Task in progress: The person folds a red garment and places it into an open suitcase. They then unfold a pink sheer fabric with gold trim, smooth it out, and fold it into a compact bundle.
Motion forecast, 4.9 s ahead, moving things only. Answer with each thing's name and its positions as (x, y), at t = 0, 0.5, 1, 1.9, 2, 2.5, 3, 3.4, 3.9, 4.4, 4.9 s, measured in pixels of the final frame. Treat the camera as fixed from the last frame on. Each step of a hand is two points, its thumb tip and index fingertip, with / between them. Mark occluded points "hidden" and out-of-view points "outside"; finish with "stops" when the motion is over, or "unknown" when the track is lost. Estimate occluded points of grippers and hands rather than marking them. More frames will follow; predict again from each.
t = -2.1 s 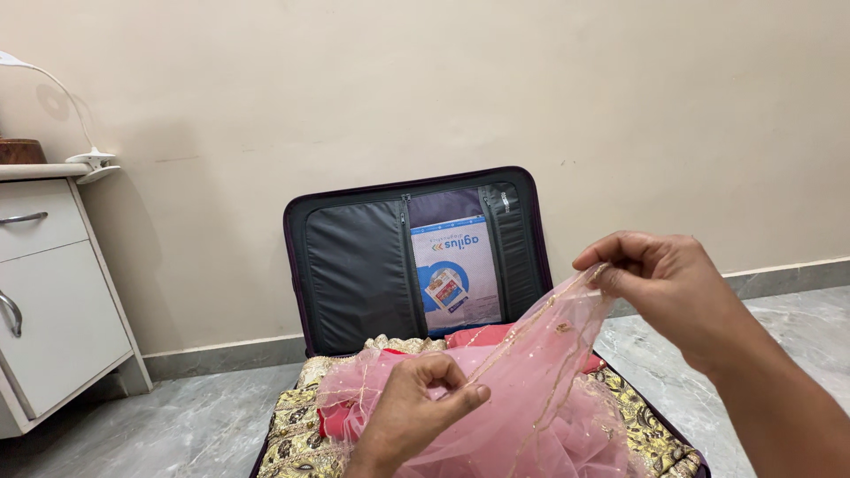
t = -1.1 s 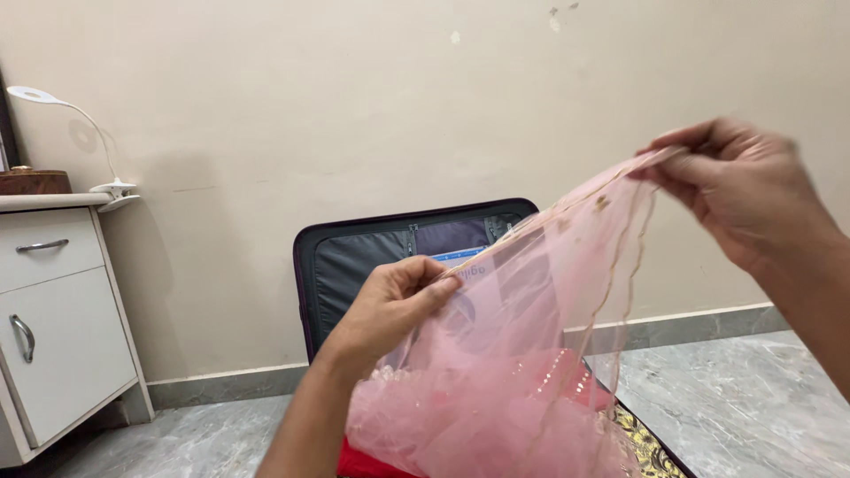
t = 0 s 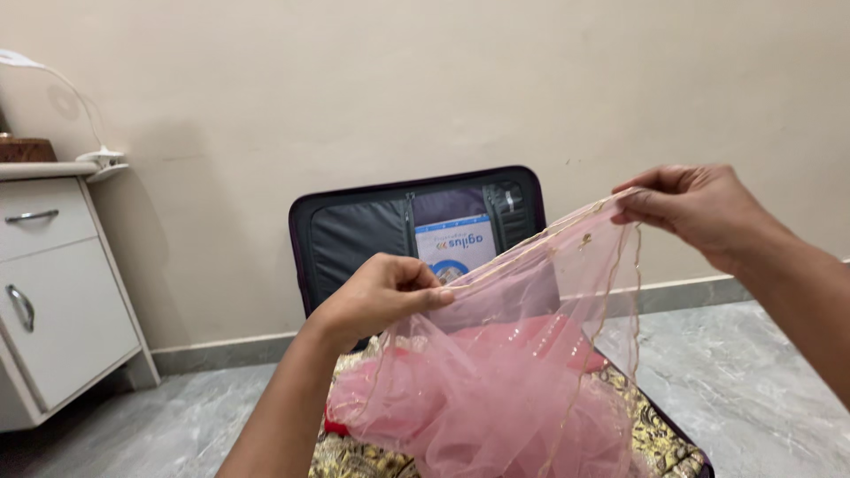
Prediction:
pink sheer fabric with gold trim: (505, 372) (503, 363) (512, 381) (532, 371) (532, 371) (534, 367) (535, 369) (535, 370) (531, 372) stops
left hand: (450, 295)/(439, 303) (423, 279)/(421, 275) (522, 276)/(517, 275) (528, 294)/(523, 300) (520, 315)/(513, 306) (476, 343)/(469, 308) (458, 343)/(473, 345) (452, 308)/(485, 359) (470, 318)/(466, 325) (458, 328)/(464, 321) (428, 318)/(436, 321)
right hand: (631, 194)/(623, 194) (644, 191)/(634, 193) (538, 261)/(531, 265) (552, 270)/(536, 268) (554, 263)/(542, 262) (558, 254)/(547, 256) (566, 254)/(555, 256) (569, 259)/(558, 262) (568, 259)/(561, 264) (576, 262)/(566, 267) (584, 264)/(570, 270)

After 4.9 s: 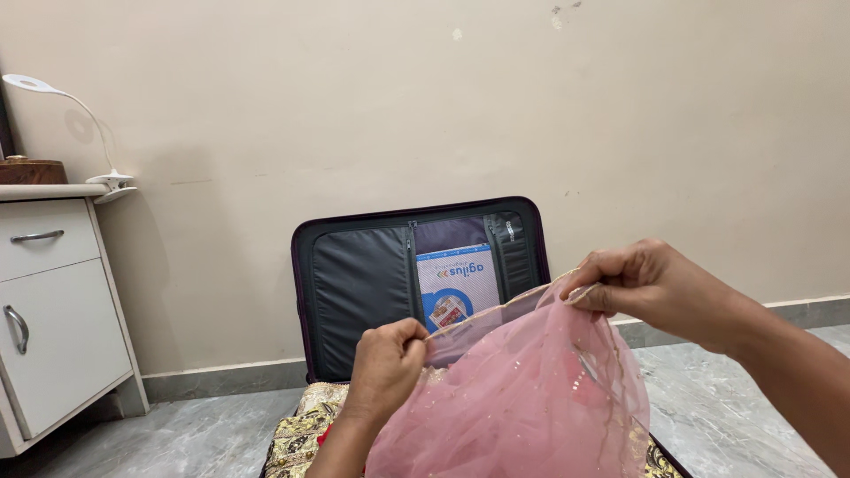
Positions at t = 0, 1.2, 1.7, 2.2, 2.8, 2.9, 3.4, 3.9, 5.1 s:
pink sheer fabric with gold trim: (518, 396) (521, 398) (509, 375) (478, 310) (487, 341) (488, 346) (517, 338) (539, 327) (553, 322)
left hand: (422, 343)/(430, 346) (447, 358)/(446, 357) (409, 310)/(414, 312) (396, 136)/(385, 135) (475, 214)/(470, 223) (495, 209)/(497, 217) (512, 197)/(506, 206) (442, 250)/(439, 237) (492, 314)/(489, 299)
right hand: (573, 294)/(560, 299) (588, 286)/(579, 293) (575, 247)/(574, 246) (564, 196)/(565, 190) (521, 202)/(512, 200) (508, 211)/(499, 209) (531, 211)/(521, 214) (549, 197)/(541, 201) (540, 200)/(531, 206)

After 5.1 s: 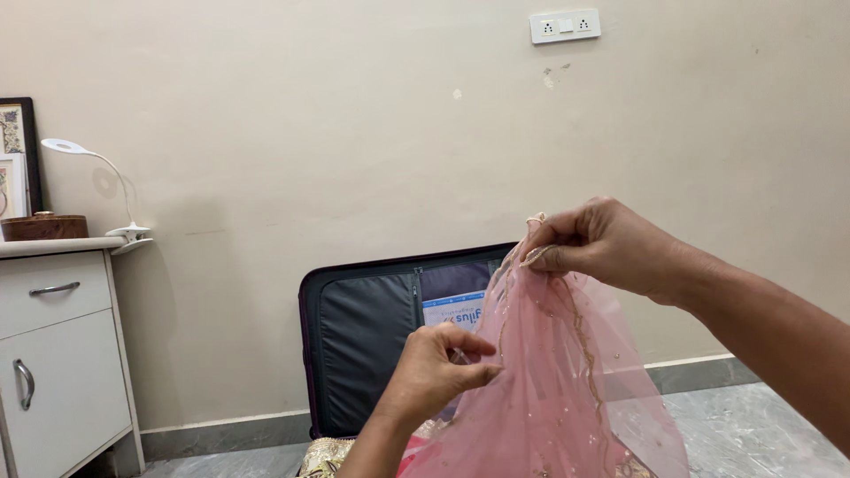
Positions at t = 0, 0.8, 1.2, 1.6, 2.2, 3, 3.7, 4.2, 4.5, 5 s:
pink sheer fabric with gold trim: (551, 378) (549, 375) (537, 366) (517, 322) (528, 383) (511, 410) (518, 397) (537, 396) stops
left hand: (492, 369)/(488, 353) (427, 351)/(418, 361) (378, 282)/(370, 294) (391, 202)/(385, 218) (428, 320)/(428, 333) (512, 294)/(518, 303) (475, 307)/(483, 310) (497, 354)/(473, 343) (457, 342)/(464, 344) (489, 345)/(484, 349)
right hand: (529, 259)/(522, 265) (563, 259)/(557, 262) (564, 238)/(554, 235) (590, 166)/(579, 161) (581, 293)/(581, 296) (517, 328)/(512, 332) (513, 309)/(514, 315) (522, 298)/(525, 305) (530, 295)/(534, 306) (533, 295)/(532, 303)

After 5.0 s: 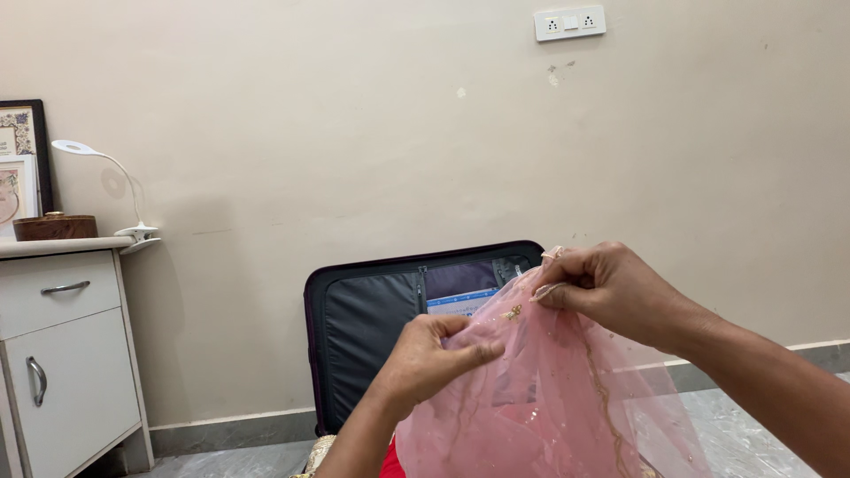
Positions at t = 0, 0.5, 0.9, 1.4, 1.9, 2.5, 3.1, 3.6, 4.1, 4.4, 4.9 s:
pink sheer fabric with gold trim: (545, 392) (558, 388) (563, 381) (574, 385) (570, 375) (577, 353) (550, 345) (550, 210) (505, 344) (490, 401) (469, 435)
left hand: (496, 344)/(490, 348) (491, 385)/(491, 398) (431, 423)/(413, 433) (355, 415)/(352, 408) (474, 391)/(474, 425) (340, 390)/(322, 377) (282, 319)/(270, 315) (234, 199)/(232, 193) (194, 302)/(201, 318) (215, 336)/(234, 316) (383, 357)/(391, 339)
right hand: (539, 294)/(538, 302) (547, 286)/(544, 290) (566, 260)/(564, 262) (591, 252)/(583, 255) (574, 247)/(563, 247) (630, 225)/(627, 231) (663, 248)/(668, 249) (649, 58)/(650, 53) (605, 222)/(608, 225) (489, 264)/(486, 264) (475, 332)/(477, 334)

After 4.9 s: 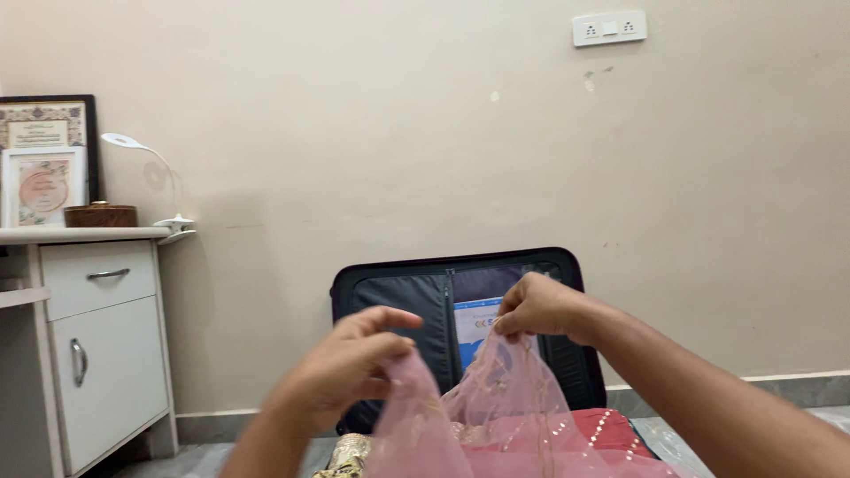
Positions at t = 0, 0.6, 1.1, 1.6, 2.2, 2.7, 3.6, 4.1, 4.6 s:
pink sheer fabric with gold trim: (491, 432) (522, 424) (521, 428) (520, 426) (596, 382) (620, 383) (601, 380) (515, 313) (531, 281)
left hand: (407, 345)/(416, 328) (499, 341)/(489, 323) (475, 314)/(488, 326) (511, 369)/(499, 362) (492, 430)/(489, 411) (483, 473)/(484, 454) (394, 417)/(399, 416) (312, 255)/(313, 257) (320, 199)/(330, 204)
right hand: (501, 328)/(502, 331) (498, 336)/(503, 351) (492, 336)/(510, 353) (518, 338)/(513, 347) (633, 208)/(617, 209) (663, 201)/(649, 206) (677, 208)/(668, 213) (653, 167)/(649, 174) (701, 96)/(692, 94)

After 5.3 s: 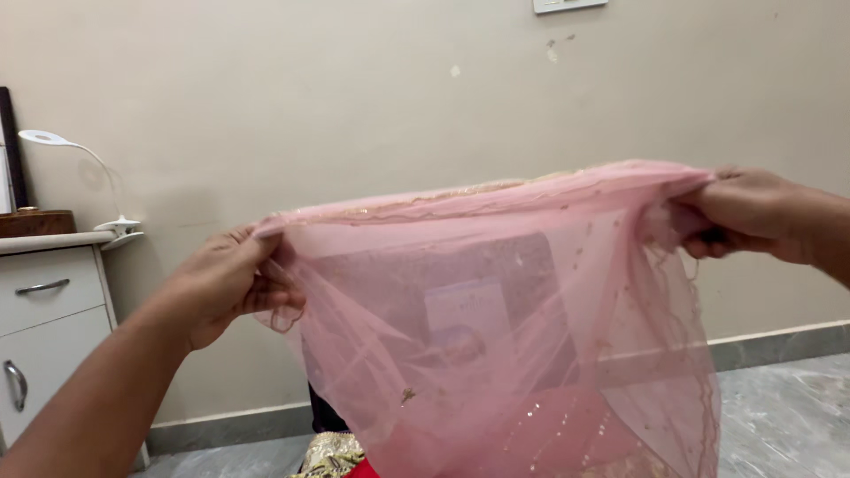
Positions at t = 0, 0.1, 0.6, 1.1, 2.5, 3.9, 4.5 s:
pink sheer fabric with gold trim: (511, 319) (508, 300) (433, 206) (446, 117) outside outside outside
left hand: (271, 223)/(288, 254) (252, 199)/(279, 217) (162, 52)/(174, 59) outside outside outside outside
right hand: (670, 200)/(663, 222) (677, 159)/(647, 185) outside outside (673, 391)/(678, 395) outside outside

